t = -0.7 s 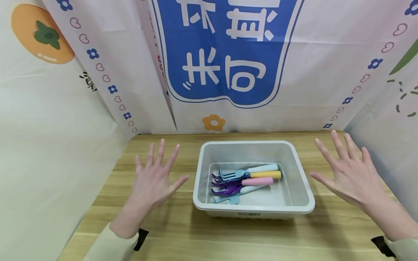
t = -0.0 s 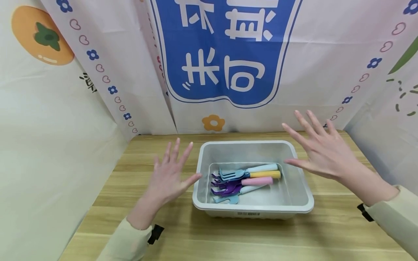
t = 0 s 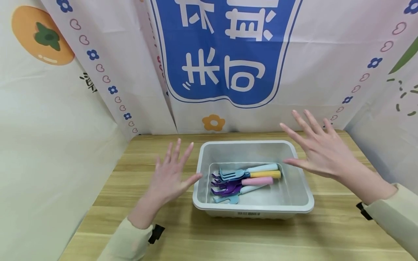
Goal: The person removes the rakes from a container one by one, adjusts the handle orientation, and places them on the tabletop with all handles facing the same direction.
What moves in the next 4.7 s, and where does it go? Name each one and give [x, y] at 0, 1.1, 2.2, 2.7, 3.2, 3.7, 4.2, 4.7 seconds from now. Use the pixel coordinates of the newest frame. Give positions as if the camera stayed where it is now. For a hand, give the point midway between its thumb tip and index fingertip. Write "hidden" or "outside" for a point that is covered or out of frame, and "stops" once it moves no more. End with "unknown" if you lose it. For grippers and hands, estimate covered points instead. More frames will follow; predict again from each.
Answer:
left hand: [191, 158] [199, 171] stops

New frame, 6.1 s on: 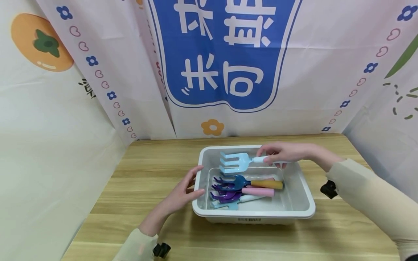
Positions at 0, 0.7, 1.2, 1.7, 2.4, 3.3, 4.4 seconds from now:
light blue hand rake with pale blue handle: [255, 159] [276, 158] [296, 153] [314, 149] [314, 153] [306, 159] [305, 163]
right hand: [254, 161] [279, 160] [299, 158] [312, 155] [310, 157] [301, 161] [301, 164]

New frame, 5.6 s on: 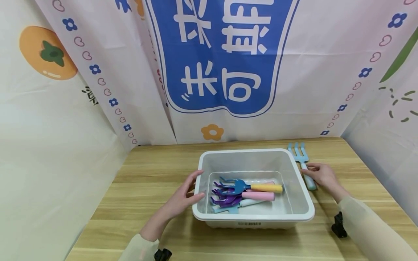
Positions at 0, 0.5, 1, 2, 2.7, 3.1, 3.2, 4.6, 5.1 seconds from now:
blue hand rake with yellow handle: [250, 187] [250, 187] [250, 187] [250, 187] [250, 187] [250, 187] [250, 187] [246, 185] [247, 174]
right hand: [298, 167] [308, 156] [307, 147] [254, 169] [251, 184] [252, 185] [252, 186] [250, 184] [253, 176]

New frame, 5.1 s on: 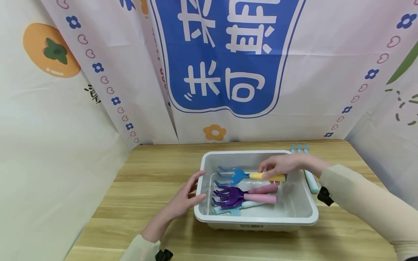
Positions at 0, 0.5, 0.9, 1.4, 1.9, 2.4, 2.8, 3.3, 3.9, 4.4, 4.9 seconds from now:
blue hand rake with yellow handle: [250, 175] [261, 165] [279, 160] [308, 164] [330, 161] [336, 161] [336, 164] [338, 167] [334, 167] [332, 167] [330, 169]
right hand: [256, 177] [268, 170] [286, 168] [313, 172] [332, 171] [334, 169] [333, 170] [336, 171] [331, 171] [327, 171] [328, 170]

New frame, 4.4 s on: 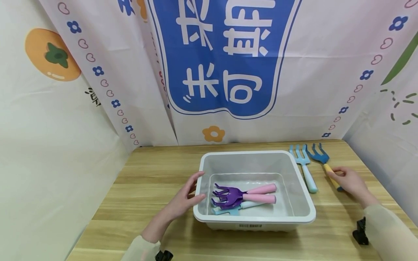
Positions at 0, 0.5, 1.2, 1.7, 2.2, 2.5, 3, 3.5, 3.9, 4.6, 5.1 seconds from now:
right hand: [325, 171] [325, 170] [328, 166] [317, 164] [292, 159] [273, 163] [252, 178] [248, 195] [249, 199] [251, 199] [250, 195]

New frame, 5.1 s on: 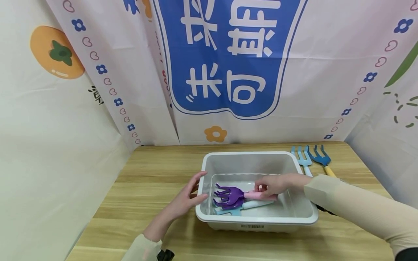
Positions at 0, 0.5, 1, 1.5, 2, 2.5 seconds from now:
purple hand rake with pink handle: [245, 195] [245, 196] [248, 196] [246, 180] [260, 166] [284, 160]
right hand: [252, 196] [250, 197] [252, 198] [251, 183] [266, 171] [291, 168]

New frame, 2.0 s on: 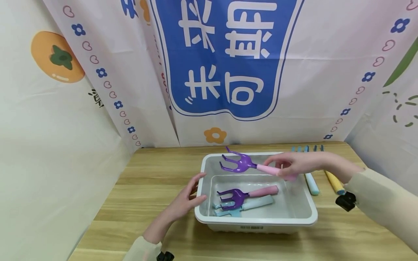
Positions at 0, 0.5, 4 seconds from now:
purple hand rake with pink handle: [258, 167] [282, 161] [350, 167]
right hand: [264, 172] [289, 168] [350, 172]

